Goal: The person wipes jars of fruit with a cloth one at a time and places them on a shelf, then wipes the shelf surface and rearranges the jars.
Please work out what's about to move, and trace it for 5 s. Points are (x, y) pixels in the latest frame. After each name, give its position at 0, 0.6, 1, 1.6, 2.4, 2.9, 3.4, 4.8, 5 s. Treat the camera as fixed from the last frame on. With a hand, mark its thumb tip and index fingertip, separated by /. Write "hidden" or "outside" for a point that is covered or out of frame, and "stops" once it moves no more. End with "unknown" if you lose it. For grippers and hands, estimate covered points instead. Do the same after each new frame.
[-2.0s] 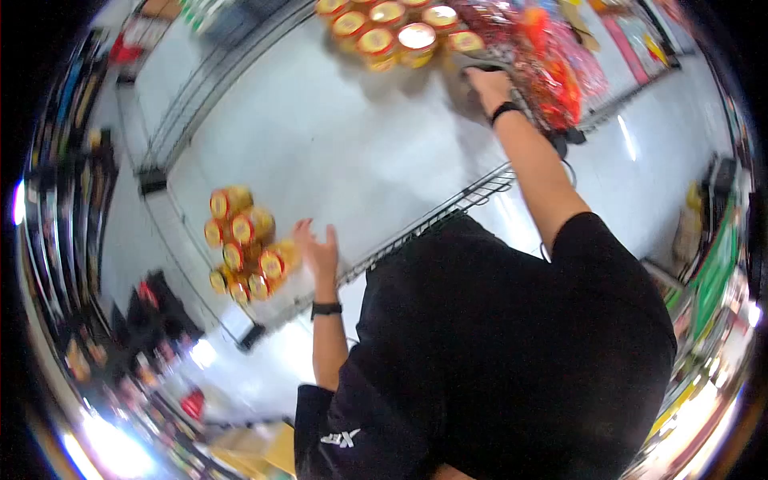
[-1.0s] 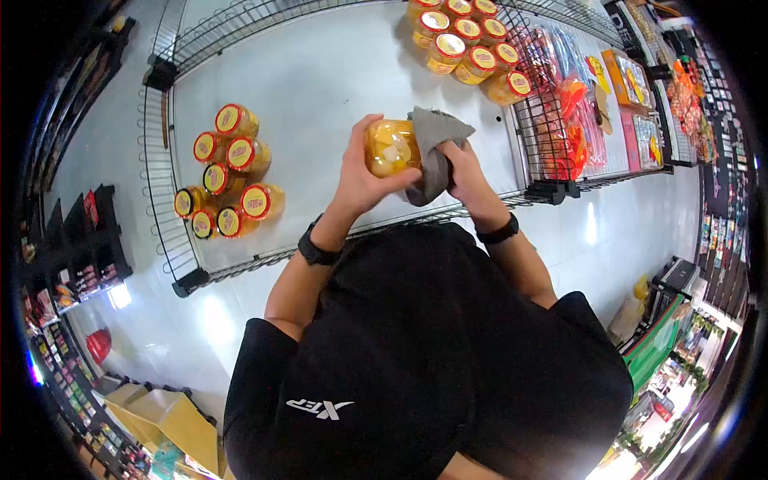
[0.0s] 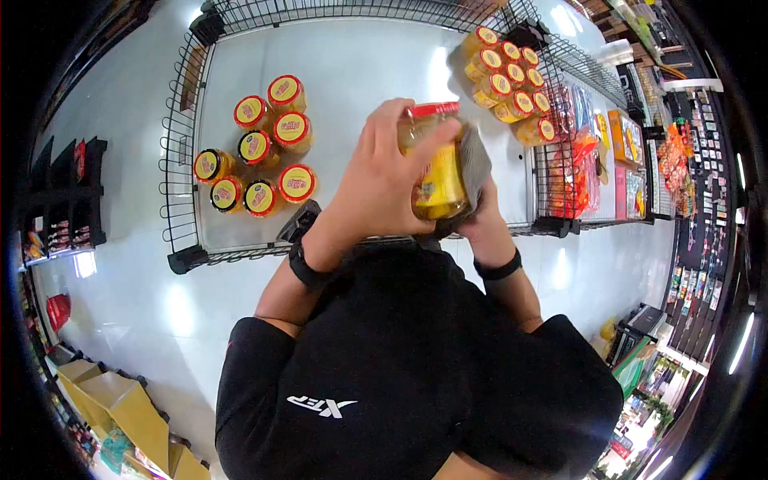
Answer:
gray cloth: (473, 168) (492, 161) (456, 172) (459, 151) (429, 188) (492, 198) (519, 187) (535, 137) (538, 152)
red-lidded fruit jar: (434, 162) (447, 171) (436, 173) (425, 154) (394, 163) (347, 146) (336, 158) stops
red-lidded fruit jar: (536, 131) (536, 131) (536, 131) (536, 131) (536, 131) (536, 131) (536, 131) (519, 134) (521, 148)
left hand: (433, 206)/(459, 125) (443, 232)/(445, 104) (442, 216)/(484, 140) (442, 207)/(460, 137) (407, 177)/(396, 136) (359, 152)/(356, 124) (351, 158)/(345, 136) (347, 161)/(340, 136) (348, 162)/(338, 135)
right hand: (471, 160)/(441, 140) (477, 134)/(428, 127) (442, 168)/(422, 133) (475, 145)/(423, 129) (444, 164)/(422, 154) (522, 192)/(504, 171) (547, 191)/(528, 170) (529, 138)/(542, 131) (532, 151)/(545, 146)

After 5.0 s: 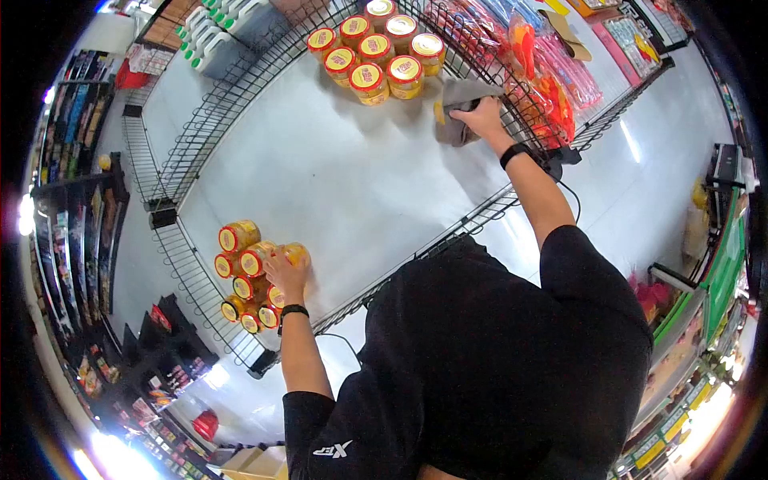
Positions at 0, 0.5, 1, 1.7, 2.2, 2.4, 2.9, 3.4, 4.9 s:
gray cloth: (462, 106) (428, 192) (292, 302) (254, 340) (251, 350) (252, 338) (288, 326) (336, 343) (312, 306)
red-lidded fruit jar: (443, 114) (384, 223) (287, 359) (251, 387) (236, 366) (252, 380) (261, 373) (280, 342) (266, 304)
left hand: (301, 258)/(280, 246) (314, 230)/(351, 206) (280, 386)/(262, 305) (288, 410)/(231, 398) (282, 370)/(252, 383) (285, 390)/(233, 386) (296, 388)/(204, 393) (309, 361)/(261, 388) (291, 326)/(254, 319)
right hand: (452, 112)/(468, 89) (432, 211)/(408, 165) (294, 334)/(272, 252) (239, 342)/(225, 320) (229, 351)/(217, 324) (229, 336)/(229, 319) (277, 329)/(263, 298) (285, 311)/(266, 298) (275, 268)/(256, 251)

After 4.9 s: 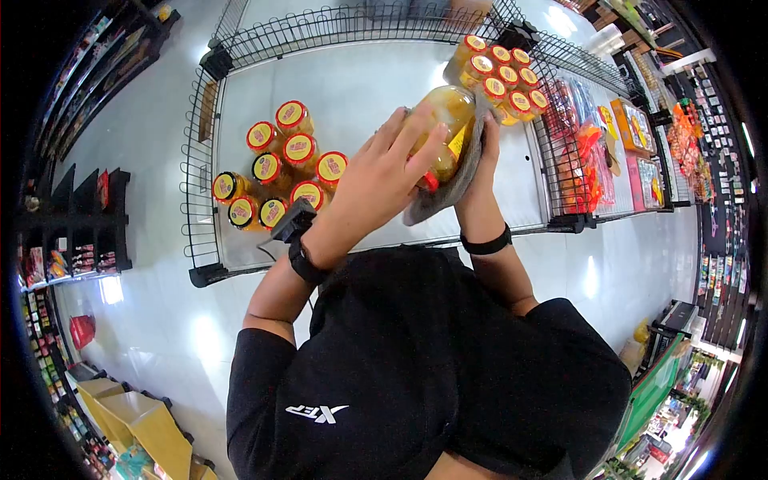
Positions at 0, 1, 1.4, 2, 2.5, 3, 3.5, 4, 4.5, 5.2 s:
gray cloth: (460, 174) (459, 174) (438, 161) (494, 146) (526, 153) (578, 163) (615, 186) (617, 186) (590, 170) (541, 157)
red-lidded fruit jar: (439, 134) (427, 155) (288, 108) (232, 156) (233, 152) (236, 146) stops
red-lidded fruit jar: (491, 91) (491, 91) (491, 91) (491, 91) (491, 91) (491, 91) (491, 91) (494, 92) (481, 98) (518, 154)
left hand: (414, 184)/(443, 129) (421, 185)/(413, 127) (292, 124)/(266, 106) (236, 152)/(220, 149) (238, 148)/(225, 134) (319, 142)/(316, 120) (481, 137)/(476, 112) (507, 104)/(489, 75) (493, 108)/(476, 86) (542, 176)/(515, 131)
right hand: (489, 113)/(454, 97) (471, 134)/(457, 130) (478, 139)/(462, 132) (511, 148)/(513, 139) (540, 152)/(553, 139) (566, 202)/(581, 177) (609, 178)/(614, 167) (615, 186)/(618, 178) (593, 172)/(586, 161) (522, 154)/(526, 136)

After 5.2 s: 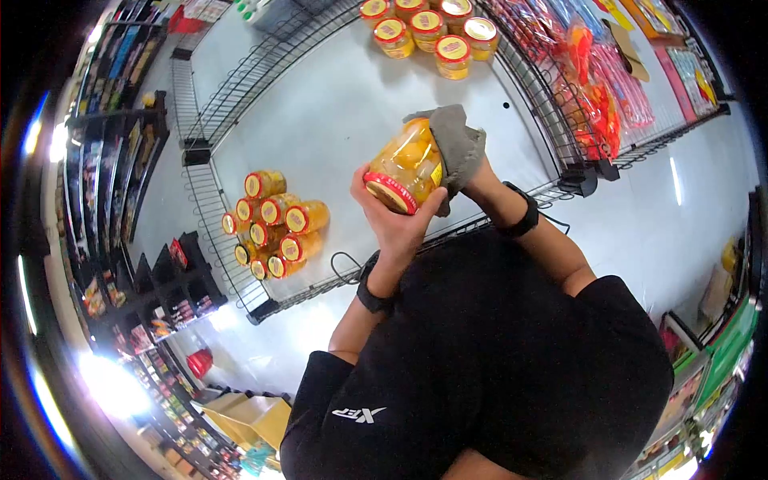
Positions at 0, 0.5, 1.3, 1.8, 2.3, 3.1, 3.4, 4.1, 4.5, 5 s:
gray cloth: (456, 144) (431, 167) (497, 184) (483, 181) (479, 181) (414, 195) (405, 167) (420, 218) (438, 214) (476, 71)
red-lidded fruit jar: (408, 166) (401, 224) (410, 181) (439, 251) (350, 195) (398, 204) (400, 207) (300, 171) (292, 161) (290, 178)
left hand: (439, 190)/(366, 161) (440, 238)/(376, 192) (412, 246)/(345, 166) (453, 297)/(499, 253) (354, 291)/(275, 174) (426, 221)/(374, 168) (403, 226)/(364, 183) (308, 174)/(280, 165) (302, 167)/(275, 154) (300, 181)/(266, 169)
right hand: (420, 158)/(421, 128) (398, 194)/(377, 157) (436, 223)/(427, 141) (409, 224)/(405, 154) (410, 200)/(399, 125) (390, 217)/(375, 169) (379, 194)/(367, 175) (432, 191)/(419, 191) (476, 186)/(447, 180) (472, 45)/(473, 48)

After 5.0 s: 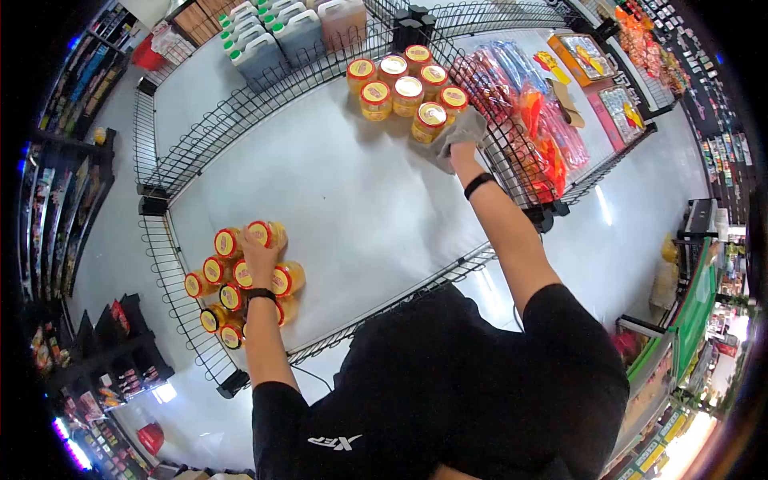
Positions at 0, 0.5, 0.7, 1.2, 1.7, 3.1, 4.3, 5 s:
gray cloth: (458, 136) (417, 124) (421, 130) (449, 204) (400, 241) (341, 289) (308, 255) (317, 326)
red-lidded fruit jar: (428, 121) (422, 152) (419, 167) (410, 209) (410, 281) (348, 293) (344, 280) (264, 352)
left hand: (280, 240)/(243, 225) (321, 271)/(299, 259) (347, 270)/(329, 259) (422, 220)/(388, 186) (399, 321)/(417, 303) (348, 374)/(306, 377) (315, 375)/(302, 377) (270, 391)/(232, 378)
right hand: (458, 113)/(456, 115) (421, 130)/(420, 102) (421, 135)/(421, 110) (459, 191)/(432, 183) (393, 263)/(369, 241) (380, 272)/(298, 285) (331, 282)/(310, 275) (289, 304)/(281, 298)

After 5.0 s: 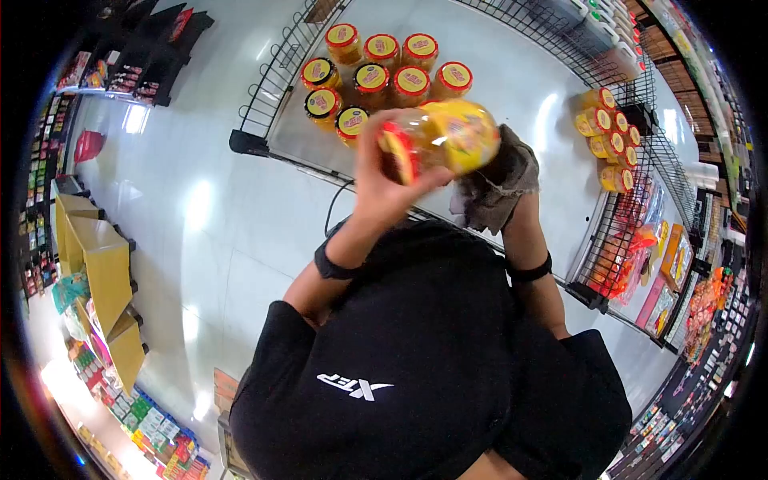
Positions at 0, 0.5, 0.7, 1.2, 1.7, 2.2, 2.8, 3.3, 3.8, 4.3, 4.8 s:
gray cloth: (498, 182) (510, 146) (527, 151) (590, 222) (586, 225) (600, 227) (610, 175) (603, 185) (593, 213) (576, 211) (611, 235)
red-lidded fruit jar: (439, 142) (268, 165) (267, 131) (279, 119) (282, 120) (290, 120) stops
red-lidded fruit jar: (617, 179) (617, 179) (617, 179) (617, 179) (617, 179) (617, 179) (619, 171) (613, 179) (604, 191) (582, 230) (608, 216)
left hand: (449, 176)/(400, 114) (278, 163)/(237, 158) (281, 129)/(245, 123) (296, 108)/(276, 104) (290, 115)/(264, 104) (410, 117)/(404, 95) (457, 197)/(452, 178) (456, 196)/(453, 187) (549, 199)/(539, 174) (582, 256)/(612, 218) (589, 257)/(622, 228)
right hand: (514, 144)/(496, 132) (519, 145)/(507, 134) (550, 167)/(537, 155) (595, 228)/(588, 214) (607, 229)/(602, 215) (616, 218)/(612, 210) (631, 175)/(622, 181) (623, 183)/(615, 185) (622, 206)/(612, 191) (580, 203)/(564, 196) (616, 214)/(597, 194)

